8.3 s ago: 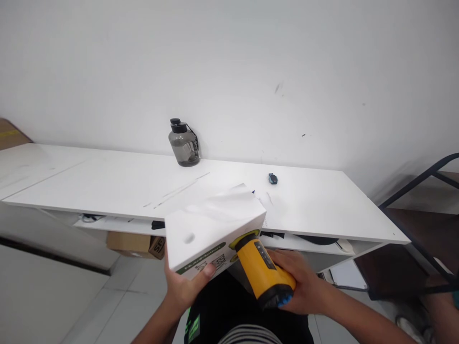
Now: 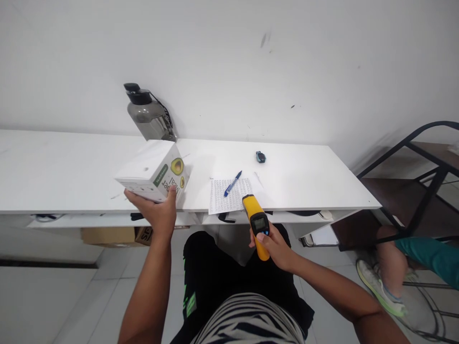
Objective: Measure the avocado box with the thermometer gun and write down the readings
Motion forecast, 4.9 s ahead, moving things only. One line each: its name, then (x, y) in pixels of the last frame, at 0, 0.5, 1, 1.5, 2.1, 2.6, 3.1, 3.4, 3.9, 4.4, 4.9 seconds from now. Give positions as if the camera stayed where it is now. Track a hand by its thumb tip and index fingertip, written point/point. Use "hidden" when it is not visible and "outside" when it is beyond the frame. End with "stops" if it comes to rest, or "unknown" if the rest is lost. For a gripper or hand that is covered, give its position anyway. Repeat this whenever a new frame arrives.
white avocado box: hidden hidden (158, 170) (161, 153) (155, 155) stops
yellow thermometer gun: (257, 223) (258, 219) (270, 206) (285, 176) stops
blue pen: (232, 183) (232, 183) (232, 183) (232, 183) (232, 183) (244, 174) (271, 176) (274, 173) (266, 170) (262, 173) (262, 173)
right hand: (256, 232)/(254, 230) (249, 235)/(253, 227) (266, 221)/(272, 200) (283, 183)/(290, 176) (259, 179)/(253, 171) (248, 174)/(245, 171) (260, 165)/(263, 162) (265, 163)/(267, 156) (251, 170)/(252, 178) (248, 174)/(250, 178) (248, 174)/(249, 179)

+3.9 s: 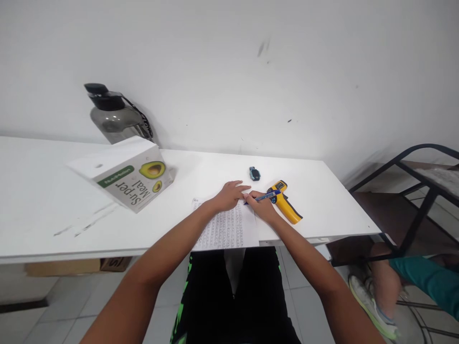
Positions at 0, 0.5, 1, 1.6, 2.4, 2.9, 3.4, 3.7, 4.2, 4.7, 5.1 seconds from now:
left hand: (236, 196)/(248, 200) (238, 196)/(250, 196) (240, 196)/(251, 196) (240, 196)/(251, 195) (240, 196)/(251, 194) (239, 196)/(252, 193) (239, 196)/(251, 190) (239, 196)/(251, 192) (238, 195)/(251, 199) stops
right hand: (246, 195)/(247, 203) (242, 198)/(244, 203) (242, 199)/(243, 204) (243, 198)/(243, 203) (242, 198)/(243, 203) (242, 198)/(244, 203) (243, 197)/(244, 203) (243, 198)/(244, 204) (246, 194)/(249, 201) (252, 189)/(250, 198) (259, 185)/(251, 188)

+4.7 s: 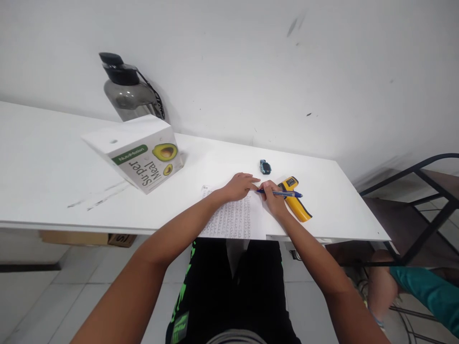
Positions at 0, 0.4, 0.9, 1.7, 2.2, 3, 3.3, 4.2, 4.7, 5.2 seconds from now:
blue pen: (280, 193) (282, 192) (281, 191) (271, 190) (282, 180) (286, 179) (279, 182) (282, 177) (282, 191) (305, 224)
left hand: (248, 186)/(260, 192) (248, 186)/(262, 192) (248, 186)/(262, 192) (249, 186)/(261, 192) (248, 186)/(260, 191) (248, 186)/(259, 191) (249, 186)/(260, 190) (248, 178)/(254, 171) (222, 166)/(205, 145) (151, 173)/(107, 152)
right hand: (265, 182)/(260, 191) (272, 178)/(262, 181) (273, 178)/(262, 181) (272, 179)/(271, 170) (274, 180)/(281, 165) (273, 181)/(279, 166) (267, 184)/(269, 170) (265, 181)/(264, 168) (260, 185)/(258, 186) (282, 194)/(296, 186)

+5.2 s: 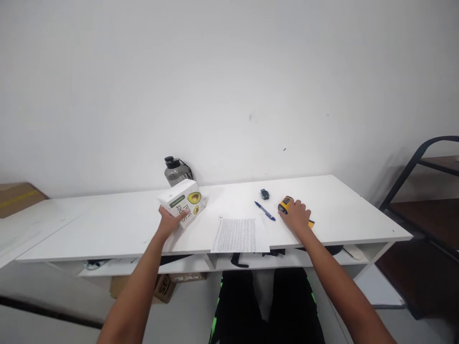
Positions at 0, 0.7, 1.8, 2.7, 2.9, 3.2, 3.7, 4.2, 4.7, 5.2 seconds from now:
white avocado box: (182, 202) (217, 226) (226, 237) (193, 214) (179, 218) stops
yellow thermometer gun: (293, 210) (267, 238) (256, 269) (282, 222) (292, 210) (289, 208) (289, 206) (290, 206) (291, 206) (287, 200)
left hand: (188, 211)/(167, 204) (208, 230)/(197, 214) (219, 258)/(197, 227) (201, 226)/(179, 219) (191, 227)/(166, 223) (189, 229)/(164, 223) stops
right hand: (280, 211)/(291, 202) (270, 244)/(273, 249) (258, 303)/(260, 274) (271, 231)/(276, 224) (284, 221)/(288, 215) (284, 220)/(287, 213) (284, 220)/(287, 213) (285, 220)/(288, 213) (284, 220)/(287, 213) (281, 206)/(292, 203)

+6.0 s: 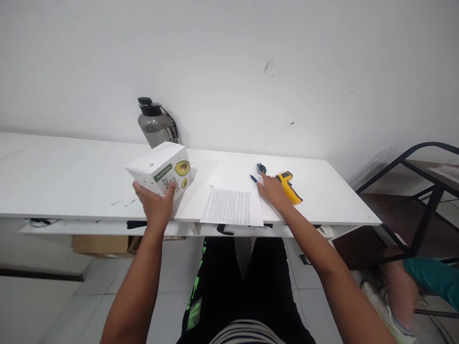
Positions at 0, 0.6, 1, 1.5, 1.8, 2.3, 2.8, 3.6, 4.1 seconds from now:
blue pen: (255, 181) (260, 168) (271, 189) stops
right hand: (259, 183)/(261, 174) (269, 176)/(269, 168) (256, 185)/(258, 188) (253, 187)/(255, 195) (253, 187)/(256, 196) stops

